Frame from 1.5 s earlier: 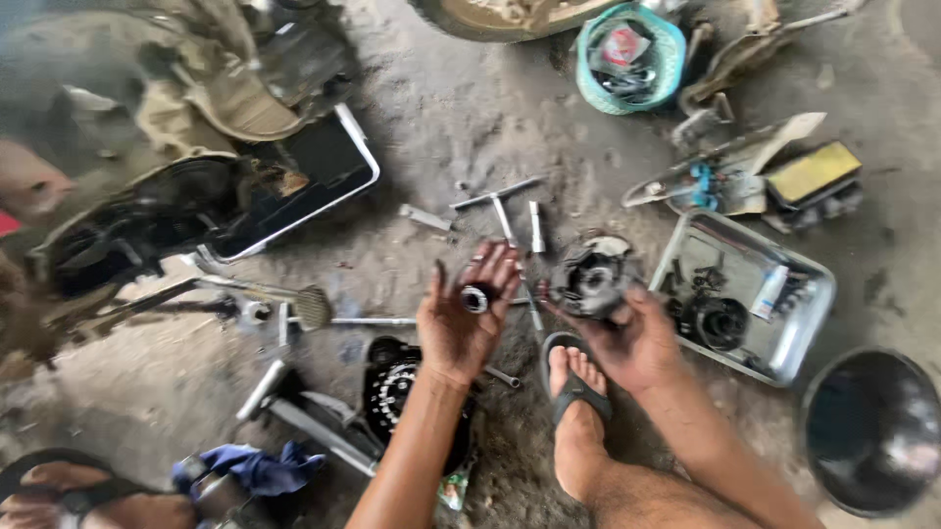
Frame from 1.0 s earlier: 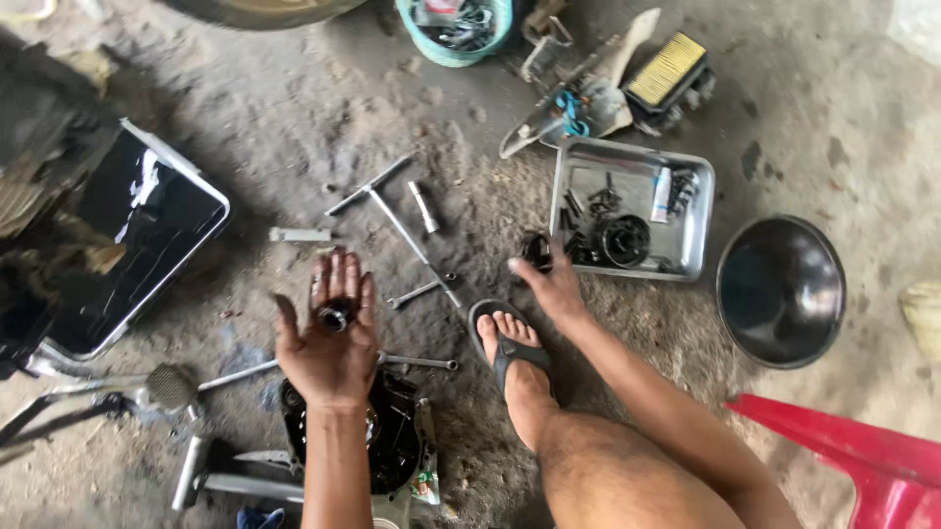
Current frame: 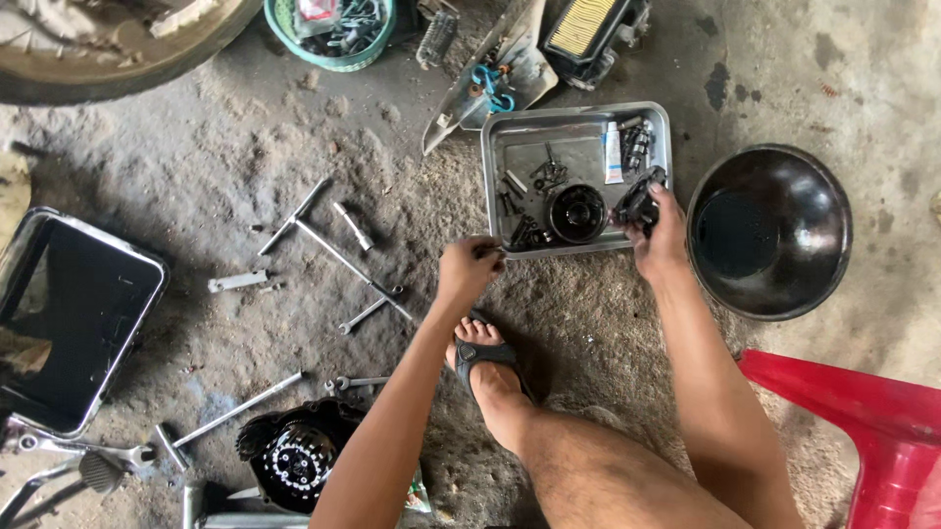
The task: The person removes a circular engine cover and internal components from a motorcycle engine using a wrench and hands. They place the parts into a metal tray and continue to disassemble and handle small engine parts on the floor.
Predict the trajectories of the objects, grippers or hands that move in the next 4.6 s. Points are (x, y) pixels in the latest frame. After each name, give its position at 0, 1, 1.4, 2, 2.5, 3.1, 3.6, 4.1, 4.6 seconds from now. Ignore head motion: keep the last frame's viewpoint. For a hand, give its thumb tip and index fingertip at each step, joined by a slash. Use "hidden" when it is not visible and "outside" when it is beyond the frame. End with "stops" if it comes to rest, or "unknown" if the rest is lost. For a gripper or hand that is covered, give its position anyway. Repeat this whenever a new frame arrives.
round centrifugal clutch shoe assembly: (638, 201) (601, 218) (555, 241) (399, 345) (281, 391) (245, 402) (277, 388) (285, 395) (292, 393)
small metal ring nut: (490, 254) (540, 234) hidden hidden hidden hidden hidden hidden hidden
left hand: (497, 252)/(497, 241) (531, 235)/(533, 220) (475, 258)/(472, 236) (327, 361)/(331, 342) (213, 446)/(226, 407) (196, 445)/(202, 410) (203, 434)/(206, 406) (229, 431)/(215, 401) (227, 421)/(219, 400)
right hand: (651, 184)/(646, 190) (640, 205)/(597, 196) (610, 212)/(533, 209) (438, 294)/(419, 303) (332, 351)/(312, 331) (278, 397)/(262, 354) (301, 333)/(297, 339) (303, 325)/(280, 381) (316, 325)/(293, 371)

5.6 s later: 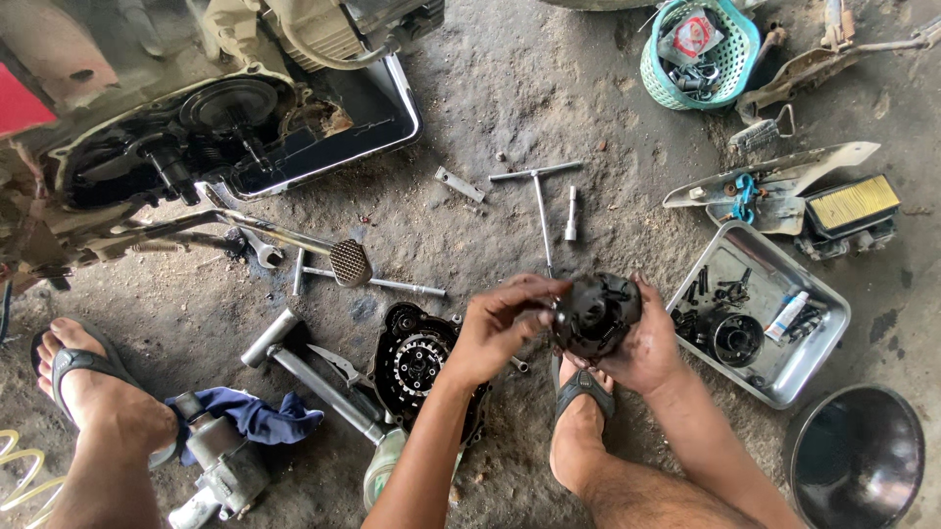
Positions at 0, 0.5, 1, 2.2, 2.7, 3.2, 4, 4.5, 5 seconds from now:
round centrifugal clutch shoe assembly: (595, 314) (589, 318) (576, 319) (582, 318) (589, 306) (602, 313) (696, 315) (690, 321) (649, 334)
left hand: (554, 317)/(563, 288) (553, 294)/(553, 293) (544, 281)/(546, 296) (551, 283)/(554, 297) (593, 345)/(564, 255) (603, 347)/(579, 267) (577, 300)/(576, 284) (584, 303)/(584, 291) (591, 298)/(634, 298)
right hand: (635, 273)/(577, 283) (634, 275)/(591, 282) (611, 310)/(587, 299) (620, 311)/(603, 308) (614, 293)/(593, 308) (626, 291)/(604, 313) (716, 319)/(704, 326) (704, 329)/(696, 338) (658, 339)/(647, 341)

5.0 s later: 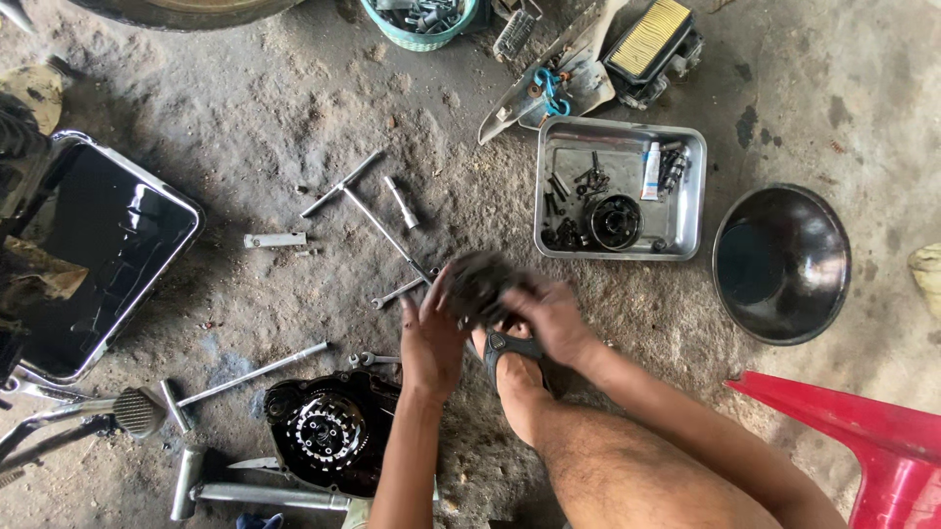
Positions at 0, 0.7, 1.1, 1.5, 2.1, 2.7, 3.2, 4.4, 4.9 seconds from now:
round centrifugal clutch shoe assembly: (479, 291) (423, 320) (420, 321) (403, 331) (253, 495) outside outside outside outside
round black metal cover plate: (613, 222) (613, 222) (616, 220) (600, 227) (373, 472) outside outside outside outside
left hand: (400, 294)/(454, 263) (369, 291)/(412, 277) (368, 310)/(418, 274) (348, 315)/(400, 275) outside/(194, 422) outside outside outside outside
right hand: (487, 292)/(486, 295) (635, 235)/(638, 222) (635, 223)/(640, 210) (583, 234)/(584, 236) (375, 501)/(378, 479) outside outside outside outside

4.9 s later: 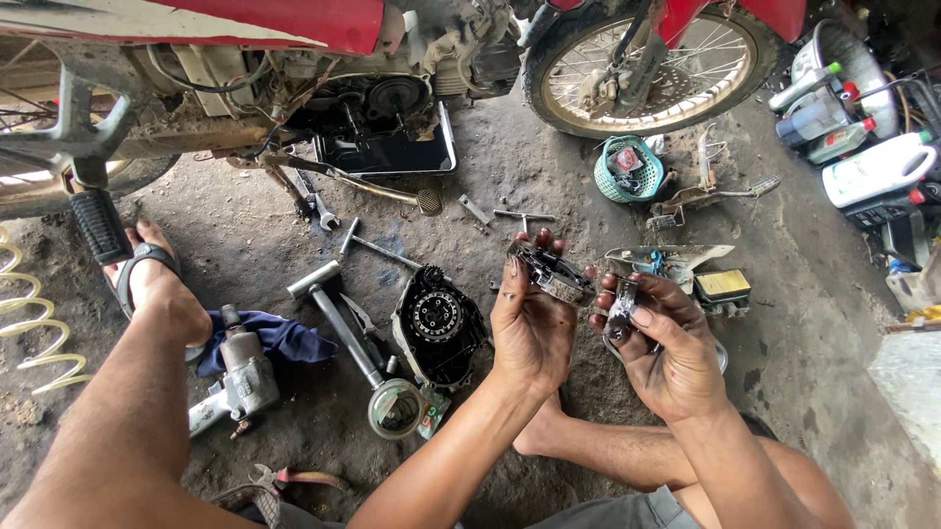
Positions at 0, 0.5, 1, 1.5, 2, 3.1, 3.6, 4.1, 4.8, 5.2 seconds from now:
round centrifugal clutch shoe assembly: (553, 275) (556, 273) (562, 279) (570, 293) (575, 302) (580, 306) (586, 308) (591, 311) (570, 278) (569, 277)
round black metal cover plate: (622, 310) (641, 311) (620, 296) (619, 284) (632, 287) (634, 292) (643, 300) (639, 301) (634, 295) (635, 294)
left hand: (518, 261)/(526, 237) (533, 259)/(531, 238) (548, 266)/(536, 247) (556, 253)/(547, 262) (567, 256)/(562, 278) (571, 258)/(574, 290) (570, 256)/(596, 293) (576, 258)/(604, 297) (561, 262)/(544, 260) (558, 264)/(535, 253)
right hand: (635, 314)/(636, 282) (638, 312)/(649, 283) (599, 319)/(610, 300) (613, 306)/(605, 302) (602, 301)/(603, 295) (604, 306)/(605, 287) (607, 305)/(603, 290) (603, 311)/(598, 280) (603, 296)/(607, 280) (604, 298)/(609, 284)

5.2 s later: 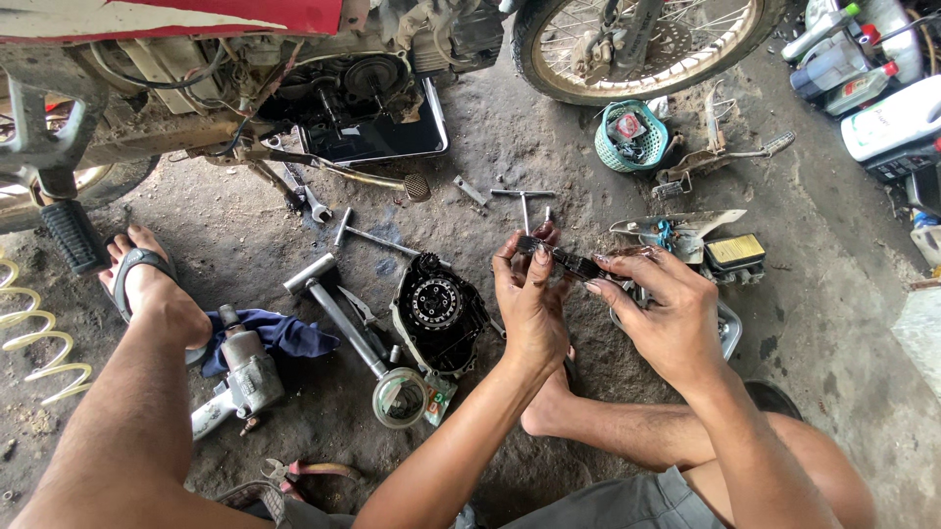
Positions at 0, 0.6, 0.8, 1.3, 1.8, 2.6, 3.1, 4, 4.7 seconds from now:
round centrifugal clutch shoe assembly: (559, 259) (545, 262) (550, 267) (556, 277) (556, 279) (556, 283) (556, 284) (558, 280) (564, 284)
round black metal cover plate: (626, 275) (614, 288) (626, 284) (638, 279) (638, 279) (639, 277) (649, 281) (641, 303) (643, 309)
left hand: (545, 247)/(523, 236) (495, 251)/(539, 206) (497, 253)/(548, 212) (502, 252)/(565, 215) (502, 253)/(567, 219) (505, 255)/(575, 224) (506, 256)/(573, 224) (512, 249)/(568, 228) (526, 247)/(585, 233)
right hand: (594, 280)/(598, 265) (597, 295)/(590, 275) (615, 280)/(604, 245) (643, 268)/(634, 243) (645, 269)/(634, 244) (644, 272)/(637, 246) (655, 278)/(638, 254) (617, 292)/(614, 280) (615, 289)/(614, 294)

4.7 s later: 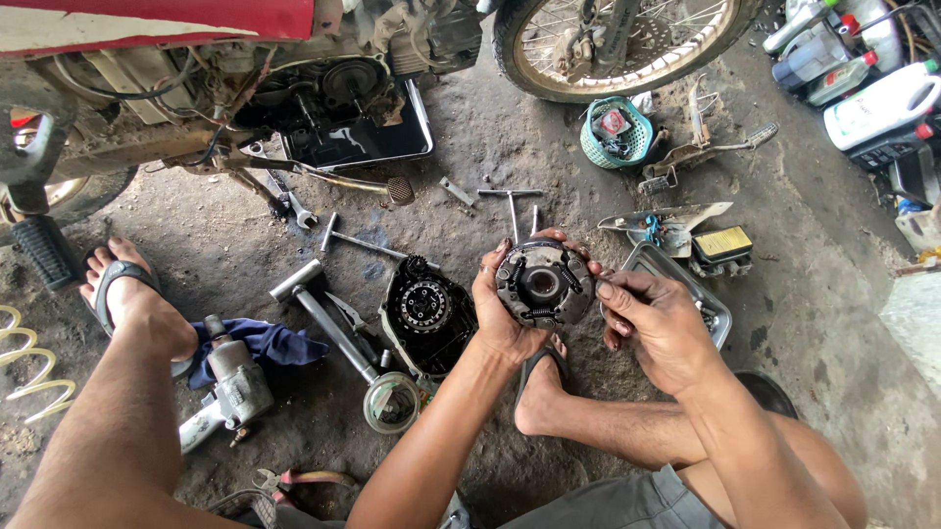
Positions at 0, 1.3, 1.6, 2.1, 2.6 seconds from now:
round centrifugal clutch shoe assembly: (544, 284) (538, 275) (540, 276) (529, 274) (561, 300)
round black metal cover plate: (623, 306) (611, 310) (610, 310) (610, 305) (630, 269)
left hand: (506, 247)/(564, 231) (503, 241)/(557, 226) (505, 242)/(559, 227) (493, 238)/(547, 225) (535, 256)/(573, 249)
right hand: (596, 287)/(595, 291) (575, 310)/(590, 294) (569, 317)/(589, 295) (563, 314)/(583, 278) (576, 314)/(589, 269)

